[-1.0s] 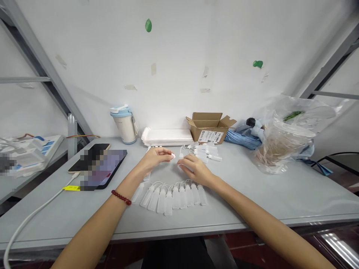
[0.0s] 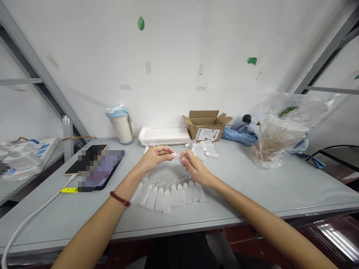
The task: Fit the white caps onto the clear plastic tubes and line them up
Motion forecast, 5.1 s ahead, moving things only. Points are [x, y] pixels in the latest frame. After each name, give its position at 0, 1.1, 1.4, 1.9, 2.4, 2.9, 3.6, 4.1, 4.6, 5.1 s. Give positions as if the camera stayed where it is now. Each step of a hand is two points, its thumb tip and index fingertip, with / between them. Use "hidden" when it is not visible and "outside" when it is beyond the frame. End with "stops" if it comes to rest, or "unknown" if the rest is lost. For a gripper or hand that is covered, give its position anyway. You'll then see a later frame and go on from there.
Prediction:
clear plastic tube: [179, 158] [183, 160] [183, 161] [183, 160] [186, 160] [183, 158] [183, 158] [183, 162] [183, 159] [190, 148]
white cap: [174, 155] [177, 158] [177, 159] [176, 159] [177, 160] [177, 159] [177, 159] [177, 163] [177, 160] [183, 147]
left hand: [175, 156]/[174, 153] [179, 158]/[177, 164] [179, 160]/[178, 166] [179, 159]/[173, 167] [180, 158]/[173, 170] [179, 159]/[174, 168] [178, 157]/[175, 169] [178, 164]/[174, 171] [179, 160]/[174, 170] [156, 151]/[156, 155]
right hand: [183, 159]/[181, 161] [184, 154]/[185, 158] [183, 155]/[185, 159] [183, 155]/[185, 159] [179, 162]/[181, 158] [182, 157]/[189, 166] [184, 155]/[186, 162] [182, 155]/[192, 163] [182, 158]/[181, 161] [191, 148]/[188, 148]

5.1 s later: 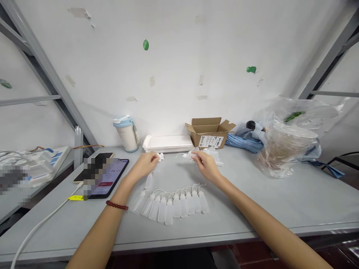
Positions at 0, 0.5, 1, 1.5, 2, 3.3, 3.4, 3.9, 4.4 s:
clear plastic tube: [192, 156] [198, 160] [198, 161] [203, 162] [203, 162] [203, 162] [203, 162] hidden hidden
white cap: [186, 155] [191, 155] [191, 157] [197, 162] [197, 162] [197, 162] [197, 162] hidden hidden
clear plastic tube: [204, 203] [204, 203] [204, 203] [204, 203] [210, 204] [183, 169] [183, 169] [187, 169] [186, 171]
white cap: hidden hidden [149, 160] [148, 160] hidden [179, 163] [179, 162] [181, 166] [181, 169]
left hand: [159, 159]/[159, 163] [149, 162]/[151, 164] stops
right hand: [193, 156]/[190, 156] [198, 155]/[194, 152] [199, 157]/[195, 154] [209, 196]/[201, 200] [209, 206]/[203, 208] [184, 176]/[186, 180] [185, 175]/[188, 179] [186, 169]/[190, 169] [187, 169]/[191, 169]

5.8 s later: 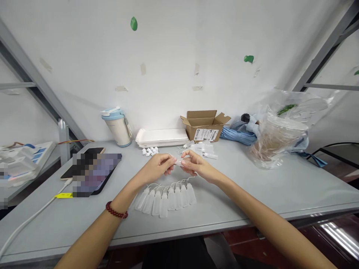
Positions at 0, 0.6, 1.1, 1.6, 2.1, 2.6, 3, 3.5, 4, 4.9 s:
clear plastic tube: [182, 161] [181, 161] [180, 162] [181, 160] [182, 162] [180, 163] [181, 165] [182, 158] [198, 149] [198, 149]
white cap: [177, 162] [174, 162] [175, 162] [175, 161] [176, 162] [175, 165] [175, 167] [176, 158] [193, 144] [191, 147]
left hand: [178, 159]/[173, 169] [177, 157]/[174, 169] [177, 160]/[174, 167] [178, 162]/[174, 167] [178, 163]/[175, 172] [178, 162]/[176, 174] [179, 168]/[167, 178] [170, 161]/[168, 165] [152, 155]/[157, 154] [154, 157]/[157, 154]
right hand: [182, 162]/[183, 159] [184, 159]/[179, 158] [184, 159]/[178, 157] [184, 159]/[179, 158] [184, 157]/[183, 164] [183, 156]/[183, 164] [182, 156]/[186, 165] [185, 152]/[187, 160] [196, 147]/[193, 141] [200, 143]/[195, 138]

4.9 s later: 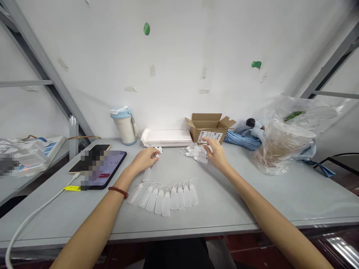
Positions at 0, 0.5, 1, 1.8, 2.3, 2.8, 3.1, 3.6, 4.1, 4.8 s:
clear plastic tube: [146, 175] [146, 175] [157, 169] [173, 158] [177, 160] [179, 160] [179, 160] [179, 159] [178, 159] [178, 164]
white cap: [157, 155] [155, 148] [153, 146] [168, 154] [172, 158] [174, 158] [174, 160] [175, 158] [174, 157] [174, 162]
left hand: [157, 156]/[160, 153] [155, 150]/[157, 149] [153, 147]/[154, 146] [170, 154]/[171, 154] [174, 156]/[174, 159] [175, 156]/[174, 161] [176, 157]/[172, 165] [177, 157]/[174, 165] [175, 156]/[173, 164] [176, 159]/[174, 166]
right hand: [204, 145]/[199, 140] [174, 171]/[167, 168] [148, 177]/[146, 178] [175, 166]/[170, 166] [182, 162]/[180, 161] [181, 159]/[182, 158] [181, 158]/[182, 159] [179, 157]/[183, 160] [176, 157]/[182, 163] [177, 155]/[179, 168]

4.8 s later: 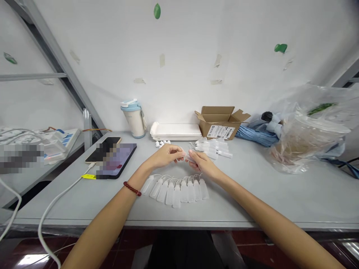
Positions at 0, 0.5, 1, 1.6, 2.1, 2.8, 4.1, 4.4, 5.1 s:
clear plastic tube: [188, 158] [189, 152] [189, 152] [188, 153] [189, 154] [188, 152] [210, 139] [207, 142] [203, 142]
white cap: [185, 156] [183, 150] [183, 151] [183, 152] [184, 152] [183, 152] [204, 134] [200, 142] [196, 142]
left hand: [186, 154]/[184, 160] [185, 151]/[185, 155] [186, 148]/[181, 157] [187, 148]/[183, 159] [186, 152]/[186, 157] [185, 148]/[182, 159] [160, 146]/[164, 145] [161, 149]/[165, 149] [164, 151]/[169, 149]
right hand: [188, 149]/[190, 163] [189, 153]/[189, 156] [190, 151]/[191, 159] [189, 150]/[194, 162] [191, 148]/[195, 162] [190, 154]/[189, 154] [210, 139]/[208, 133] [210, 141]/[205, 135] [205, 146]/[205, 149]

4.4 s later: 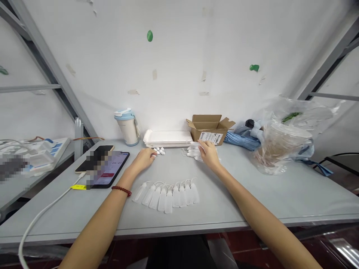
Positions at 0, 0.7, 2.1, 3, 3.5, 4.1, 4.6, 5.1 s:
clear plastic tube: [195, 194] [195, 194] [192, 170] [182, 158] stops
white cap: hidden [158, 156] [172, 160] [177, 157] stops
left hand: [153, 155]/[158, 155] [157, 157]/[162, 155] [174, 162]/[172, 159] [180, 156]/[176, 155] [180, 157]/[175, 156] [179, 157]/[173, 155] [179, 156]/[169, 153] [179, 155]/[173, 153]
right hand: [200, 146]/[196, 141] [195, 151]/[195, 154] [190, 171]/[197, 175] [181, 159]/[184, 159] [181, 159]/[182, 157] stops

